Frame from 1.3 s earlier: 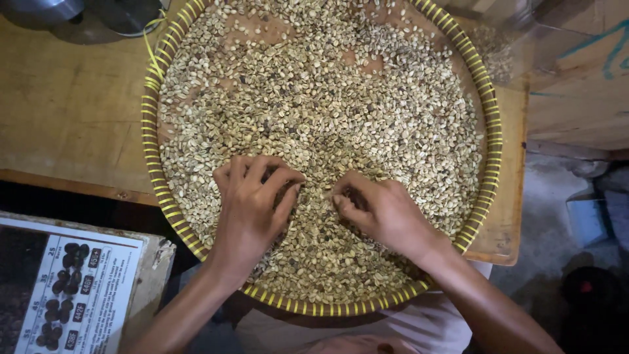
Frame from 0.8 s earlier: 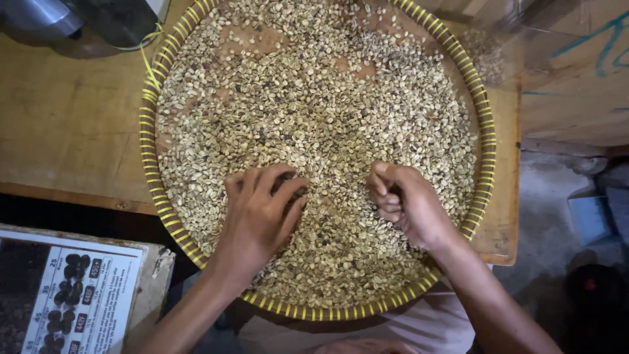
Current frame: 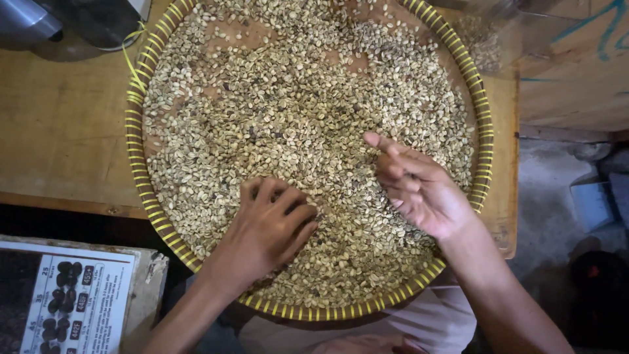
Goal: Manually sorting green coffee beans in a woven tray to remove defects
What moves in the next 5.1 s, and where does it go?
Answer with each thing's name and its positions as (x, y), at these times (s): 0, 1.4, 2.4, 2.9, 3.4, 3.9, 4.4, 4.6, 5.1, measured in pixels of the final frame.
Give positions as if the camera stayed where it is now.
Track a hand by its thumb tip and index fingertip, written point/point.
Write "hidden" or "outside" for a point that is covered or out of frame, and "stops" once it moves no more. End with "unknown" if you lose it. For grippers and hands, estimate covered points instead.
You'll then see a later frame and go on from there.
left hand: (316, 234)/(317, 213) (311, 248)/(332, 229) (297, 231)/(315, 204) (337, 281)/(337, 246) (292, 202)/(291, 180) (307, 231)/(321, 218) (266, 188)/(272, 175) (248, 180)/(249, 161) (262, 190)/(261, 179)
right hand: (394, 154)/(366, 140) (364, 214)/(356, 217) (376, 188)/(380, 206) (384, 173)/(403, 201) (384, 184)/(359, 168) (381, 184)/(359, 176) (378, 186)/(357, 178) (374, 188)/(354, 182) (358, 202)/(343, 197)

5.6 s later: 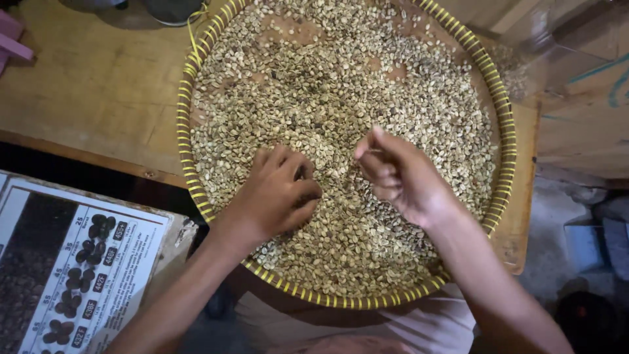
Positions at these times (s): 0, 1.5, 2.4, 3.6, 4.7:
left hand: (315, 205)/(310, 197) (279, 142)/(274, 149) (309, 175)/(302, 170) (299, 161)/(299, 155) (292, 163)/(304, 159)
right hand: (379, 126)/(356, 155) (370, 125)/(387, 156) (344, 217)/(366, 224) (341, 161)/(343, 164) (356, 168)/(341, 165)

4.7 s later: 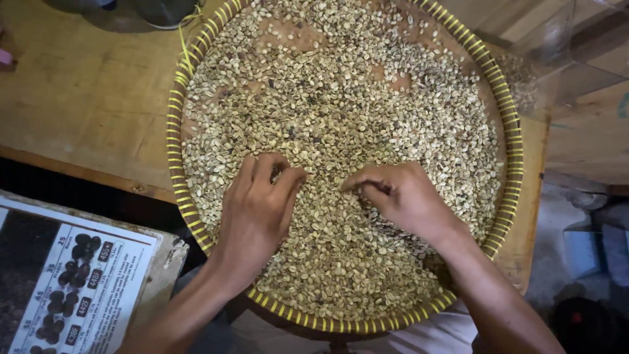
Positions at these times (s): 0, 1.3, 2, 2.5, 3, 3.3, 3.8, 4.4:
left hand: (289, 186)/(302, 181) (285, 184)/(301, 174) (297, 186)/(307, 179) (298, 195)/(309, 187) (297, 188)/(306, 185) (299, 201)/(297, 198) (299, 201)/(298, 199) (314, 191)/(315, 189)
right hand: (358, 193)/(341, 189) (315, 263)/(297, 221) (357, 179)/(347, 160) (349, 196)/(333, 182) (350, 199)/(335, 193) (351, 198)/(334, 189) (352, 196)/(336, 188) (362, 185)/(347, 179)

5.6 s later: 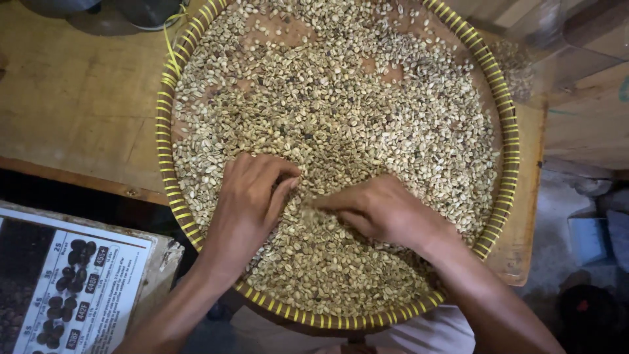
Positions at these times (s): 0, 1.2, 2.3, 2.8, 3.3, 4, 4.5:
handful of defective coffee beans: hidden hidden (365, 199) (393, 187) (368, 208) hidden hidden
left hand: (297, 185)/(297, 179) (299, 187)/(294, 184) (300, 186)/(296, 183) (299, 183)/(298, 182) (322, 212)/(328, 192) (304, 199)/(305, 189) (301, 189)/(303, 182)
right hand: (340, 213)/(309, 205) (331, 198)/(320, 172) (338, 218)/(333, 209) (371, 157)/(377, 190) (344, 175)/(315, 196) (349, 170)/(356, 191) (320, 233)/(317, 209)

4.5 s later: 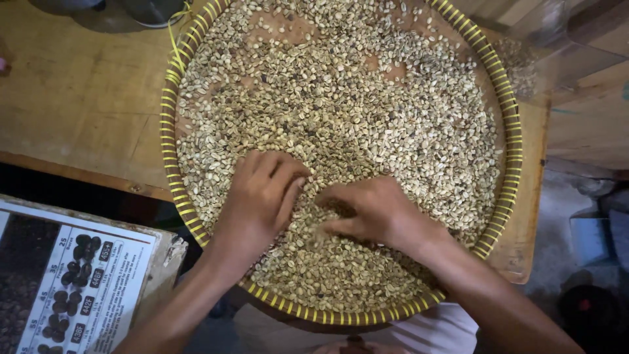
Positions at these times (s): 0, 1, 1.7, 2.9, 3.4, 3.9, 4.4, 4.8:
handful of defective coffee beans: hidden (386, 163) hidden (387, 168) (380, 175) (380, 207) (379, 206) hidden
left hand: (304, 185)/(306, 178) (319, 209)/(324, 193) (310, 192)/(310, 186) (317, 213)/(313, 209) (314, 203)/(314, 197) (325, 218)/(325, 214) (324, 217)/(324, 211) (335, 225)/(339, 209)
right hand: (322, 229)/(319, 205) (362, 173)/(357, 162) (355, 174)/(362, 166) (367, 175)/(364, 168) (354, 186)/(358, 175) (353, 231)/(346, 220) (360, 227)/(350, 214) (392, 154)/(382, 178)

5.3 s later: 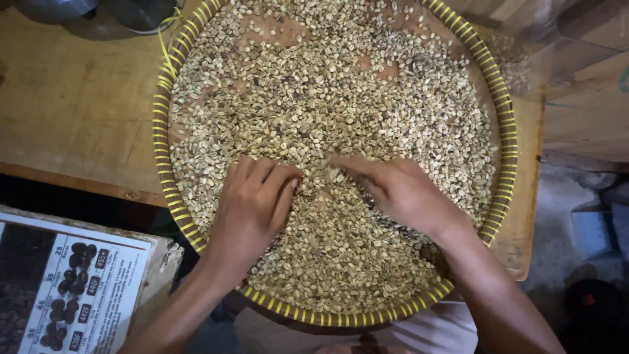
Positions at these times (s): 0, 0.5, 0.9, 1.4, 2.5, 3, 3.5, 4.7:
left hand: (294, 187)/(298, 182) (297, 206)/(299, 206) (289, 196)/(297, 194) (295, 204)/(301, 206) (293, 204)/(306, 195) (299, 194)/(304, 187) (300, 196)/(305, 181) (303, 197)/(309, 190)
right hand: (357, 179)/(328, 172) (361, 185)/(332, 168) (356, 182)/(335, 177) (355, 200)/(343, 195) (353, 197)/(336, 192) (348, 183)/(332, 169) (345, 188)/(321, 174) (340, 193)/(323, 182)

